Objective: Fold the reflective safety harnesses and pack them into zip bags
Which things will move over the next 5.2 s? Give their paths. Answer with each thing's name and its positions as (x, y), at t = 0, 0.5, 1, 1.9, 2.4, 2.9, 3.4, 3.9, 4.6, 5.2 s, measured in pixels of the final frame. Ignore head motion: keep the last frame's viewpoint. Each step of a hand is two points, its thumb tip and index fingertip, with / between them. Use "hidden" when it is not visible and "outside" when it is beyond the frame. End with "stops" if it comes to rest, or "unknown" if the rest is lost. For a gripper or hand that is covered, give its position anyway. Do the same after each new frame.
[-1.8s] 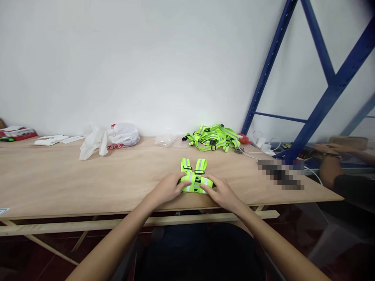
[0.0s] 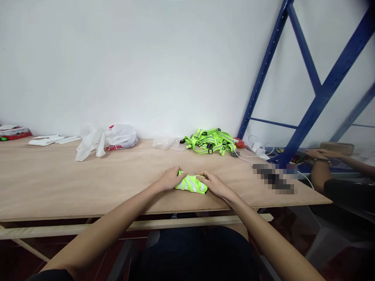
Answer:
folded neon reflective harness: (191, 183) (192, 184) (188, 177) (194, 179) (216, 177) (218, 180) (215, 187) (203, 186) (199, 185) (199, 183)
clear zip bag: hidden hidden hidden (168, 141) (175, 157) (176, 166) (188, 177) (182, 180) (180, 178) (179, 177)
left hand: (188, 172)/(184, 174) (192, 179)/(188, 175) (191, 175)/(187, 170) (166, 142)/(166, 134) (159, 154)/(157, 151) (190, 174)/(190, 153) (197, 193)/(207, 161) (204, 201)/(211, 171) (197, 197)/(203, 170) (197, 198)/(207, 171)
right hand: (197, 176)/(197, 179) (194, 179)/(192, 170) (183, 186)/(182, 165) (194, 185)/(190, 170) (215, 182)/(212, 169) (217, 185)/(214, 170) (213, 197)/(209, 178) (202, 196)/(198, 181) (198, 193)/(197, 178) (202, 187)/(202, 173)

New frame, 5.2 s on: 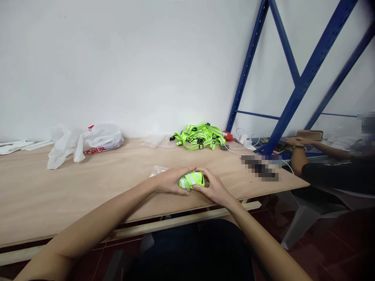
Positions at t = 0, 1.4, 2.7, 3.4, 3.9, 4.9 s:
folded neon reflective harness: (191, 180) (199, 178) (179, 177) (180, 176) (176, 173) (176, 172)
clear zip bag: (170, 176) (191, 188) (181, 180) stops
left hand: (189, 197)/(198, 168) (204, 189)/(206, 175) (201, 195)/(206, 180) (193, 201)/(201, 175) (197, 206)/(203, 178) (197, 205)/(203, 187)
right hand: (194, 185)/(193, 170) (201, 180)/(204, 175) (196, 184)/(192, 180) (188, 202)/(188, 190) (186, 207)/(183, 185) (206, 200)/(198, 191)

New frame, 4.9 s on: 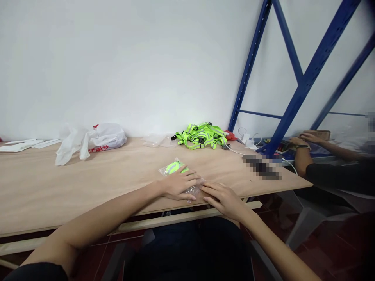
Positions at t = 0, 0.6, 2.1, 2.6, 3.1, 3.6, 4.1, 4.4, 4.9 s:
folded neon reflective harness: (176, 169) (179, 169) (186, 172) (192, 174) (198, 172) (198, 170) stops
clear zip bag: (182, 176) (182, 176) (187, 179) (193, 177) (198, 170) (199, 171) (198, 172) stops
left hand: (196, 201)/(203, 185) (195, 201)/(199, 197) (193, 212)/(201, 200) (194, 182)/(191, 182) (187, 167)/(186, 172) (186, 165)/(185, 168) (185, 167)/(185, 169) (188, 173)/(188, 173) (191, 177)/(191, 177)
right hand: (205, 197)/(198, 188) (206, 197)/(200, 190) (203, 205)/(202, 198) (209, 193)/(205, 190) (211, 163)/(213, 167) (213, 173)/(214, 177) (210, 173)/(208, 175) (208, 175)/(207, 178) (202, 177)/(201, 181)

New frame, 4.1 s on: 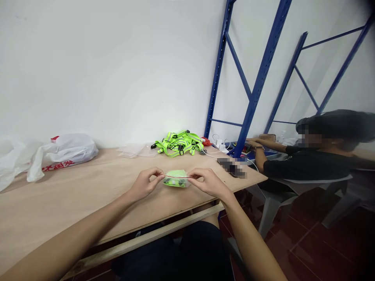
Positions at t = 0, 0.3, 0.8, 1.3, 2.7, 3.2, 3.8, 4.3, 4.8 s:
folded neon reflective harness: (176, 178) (176, 179) (172, 179) (168, 178) (107, 161) (108, 156) (103, 154) stops
clear zip bag: (176, 180) (176, 181) (172, 181) (168, 179) (107, 163) (108, 157) (102, 156) stops
left hand: (165, 176)/(164, 178) (168, 182)/(168, 183) (171, 186)/(171, 186) (174, 190)/(173, 189) (105, 169)/(104, 170) (109, 168)/(111, 165) (116, 166)/(114, 161) (130, 163)/(135, 161) (146, 171)/(149, 171)
right hand: (189, 179)/(187, 181) (186, 181)/(186, 185) (182, 185)/(181, 188) (175, 187)/(176, 192) (186, 177)/(187, 183) (182, 182)/(183, 188) (179, 181)/(180, 185) (177, 160)/(177, 155) (180, 150)/(180, 150)

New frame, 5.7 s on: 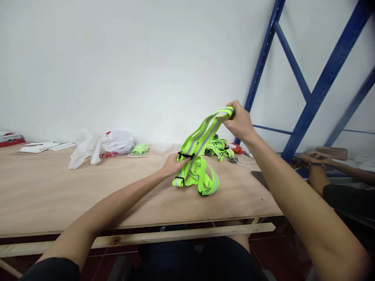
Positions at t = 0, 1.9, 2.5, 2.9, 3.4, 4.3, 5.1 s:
neon reflective harness with black buckles: (197, 156) (187, 167) (181, 165) (164, 180) (163, 184) (169, 187) (177, 173)
left hand: (191, 158)/(191, 156) (133, 128)/(132, 126) unknown
right hand: (220, 119)/(225, 111) (223, 152)/(225, 153) (215, 159)/(220, 162) (204, 191)/(203, 184) (220, 194)/(222, 196) (221, 186)/(229, 187) (222, 163)/(229, 159)

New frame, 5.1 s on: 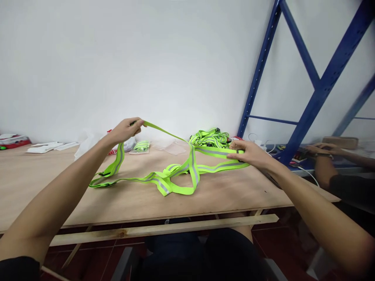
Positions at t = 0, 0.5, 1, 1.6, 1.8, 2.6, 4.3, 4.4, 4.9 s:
neon reflective harness with black buckles: (179, 168) (192, 141) (199, 135) (195, 150) (198, 154) (202, 166) (193, 138) (192, 138) (177, 166)
left hand: (145, 122)/(144, 128) (129, 95)/(128, 97) (124, 87)/(124, 92) (156, 97)/(158, 95) (181, 98)/(185, 96) (209, 105)/(204, 117) (123, 85)/(124, 86) (122, 85)/(122, 89) (150, 140)/(147, 141)
right hand: (224, 156)/(232, 153) (248, 115)/(244, 107) (260, 96)/(258, 93) (234, 110)/(228, 107) (211, 110)/(212, 107) (201, 115)/(201, 110) (256, 95)/(259, 98) (254, 97)/(258, 101) (216, 141)/(220, 139)

